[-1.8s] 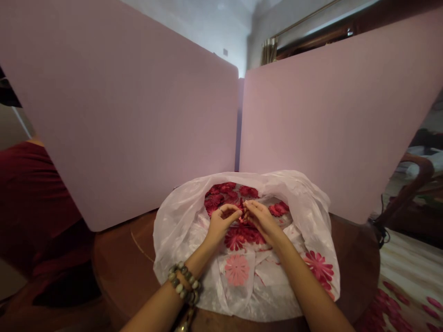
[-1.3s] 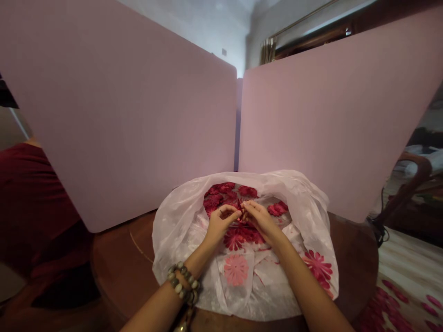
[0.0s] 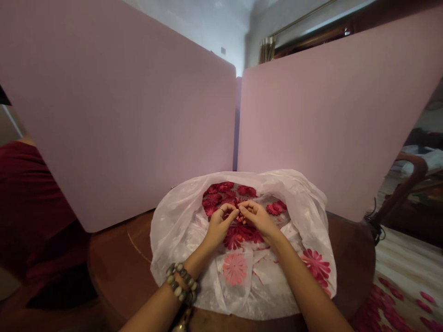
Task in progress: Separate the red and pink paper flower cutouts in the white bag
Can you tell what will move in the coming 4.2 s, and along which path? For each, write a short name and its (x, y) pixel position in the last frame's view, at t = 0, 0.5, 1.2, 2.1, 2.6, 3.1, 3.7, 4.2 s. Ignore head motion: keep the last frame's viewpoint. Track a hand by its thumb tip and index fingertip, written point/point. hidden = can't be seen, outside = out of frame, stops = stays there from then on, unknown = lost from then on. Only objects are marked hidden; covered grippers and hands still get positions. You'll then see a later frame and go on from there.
stack of red paper flowers: (239, 212) (238, 212) (237, 211) (240, 212) (239, 212) (238, 211) (247, 203) (242, 205)
right hand: (239, 207)/(238, 209) (238, 207)/(238, 212) (237, 209)/(239, 211) (240, 206)/(242, 217) (239, 206)/(241, 215) (236, 208)/(240, 214) (252, 199)/(253, 206) (248, 200)/(248, 205)

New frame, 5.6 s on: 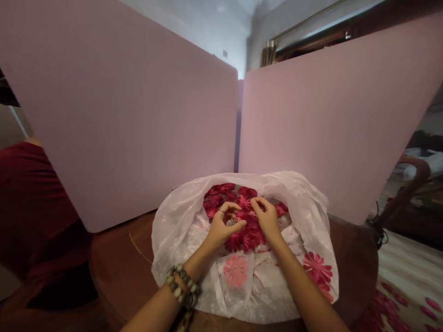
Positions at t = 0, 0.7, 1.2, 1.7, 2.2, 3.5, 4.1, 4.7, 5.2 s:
left hand: (246, 221)/(239, 213) (242, 212)/(239, 219) (241, 210)/(238, 220) (244, 214)/(237, 219) (243, 213)/(237, 220) (230, 208)/(229, 213) (243, 212)/(240, 215) (242, 210)/(237, 218) (241, 209)/(236, 217)
right hand: (252, 200)/(250, 203) (244, 203)/(240, 212) (243, 205)/(244, 216) (241, 207)/(242, 215) (243, 206)/(243, 215) (250, 202)/(246, 209) (245, 203)/(242, 210) (241, 203)/(234, 212) (241, 203)/(234, 212)

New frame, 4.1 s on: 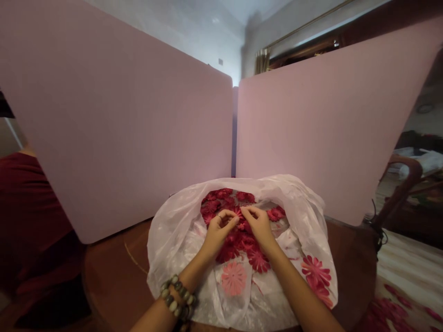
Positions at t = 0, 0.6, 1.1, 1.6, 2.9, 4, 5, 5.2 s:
right hand: (242, 208)/(239, 215) (237, 209)/(231, 217) (238, 209)/(231, 217) (234, 215)/(230, 221) (252, 201)/(248, 209) (238, 211)/(233, 217) (238, 210)/(230, 214) (238, 210)/(230, 213)

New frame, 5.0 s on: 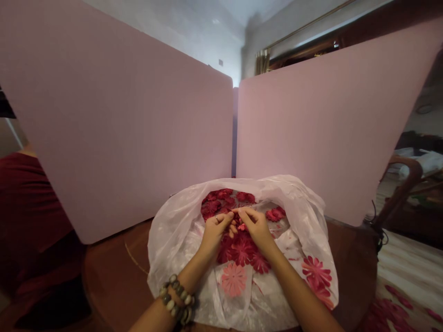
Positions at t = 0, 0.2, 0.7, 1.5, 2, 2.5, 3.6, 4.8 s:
stack of red paper flowers: (236, 218) (236, 217) (237, 217) (241, 214) (246, 211) (238, 216) (234, 220) (238, 218)
left hand: (235, 212)/(235, 226) (236, 212)/(235, 226) (237, 213)/(234, 225) (235, 220)/(233, 227) (246, 232)/(244, 232) (239, 213)/(239, 225) (235, 221)/(234, 226) (237, 215)/(236, 222)
right hand: (239, 210)/(230, 214) (239, 210)/(231, 213) (239, 211)/(230, 213) (247, 205)/(245, 211) (251, 202)/(250, 207) (239, 207)/(230, 215) (234, 215)/(232, 218) (240, 207)/(233, 214)

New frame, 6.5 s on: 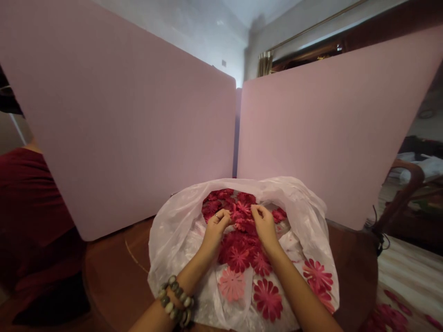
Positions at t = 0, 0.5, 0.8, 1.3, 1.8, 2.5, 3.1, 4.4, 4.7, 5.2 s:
stack of red paper flowers: (243, 211) (250, 204) (246, 205) (252, 203) (237, 216) (249, 205) (239, 219) (235, 220) (247, 213) (245, 215)
left hand: (232, 218)/(228, 225) (234, 219)/(228, 219) (238, 218)/(234, 221) (239, 217)/(236, 220) (240, 219)/(233, 231) (241, 217)/(237, 232) (239, 216)/(235, 220) (237, 220)/(233, 221) (234, 222)/(231, 224) (242, 223)/(238, 225)
right hand: (251, 206)/(248, 210) (255, 207)/(255, 207) (252, 206)/(253, 207) (258, 203)/(258, 204) (245, 209)/(244, 210) (256, 202)/(254, 204) (240, 212)/(236, 214) (237, 215)/(234, 218) (256, 204)/(253, 210) (251, 205)/(248, 211)

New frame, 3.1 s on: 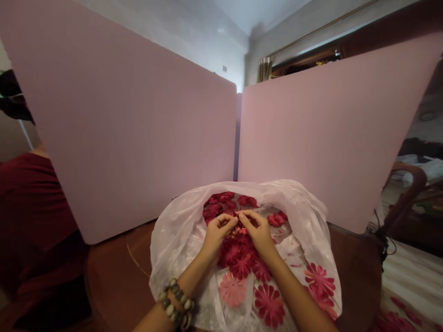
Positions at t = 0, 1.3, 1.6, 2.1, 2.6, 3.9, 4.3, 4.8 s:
stack of red paper flowers: (239, 222) (236, 223) (247, 217) (245, 219) (240, 221) (247, 221) (250, 218) (239, 223)
left hand: (239, 219)/(236, 224) (237, 223)/(234, 224) (235, 226)/(231, 227) (243, 226)/(239, 228) (239, 219)/(237, 226) (237, 230)/(233, 231) (243, 227)/(237, 226) (239, 219)/(237, 225)
right hand: (241, 215)/(236, 217) (237, 218)/(234, 221) (256, 207)/(253, 213) (251, 208)/(249, 214) (242, 214)/(235, 218) (255, 207)/(252, 215) (257, 205)/(254, 211) (242, 214)/(236, 219)

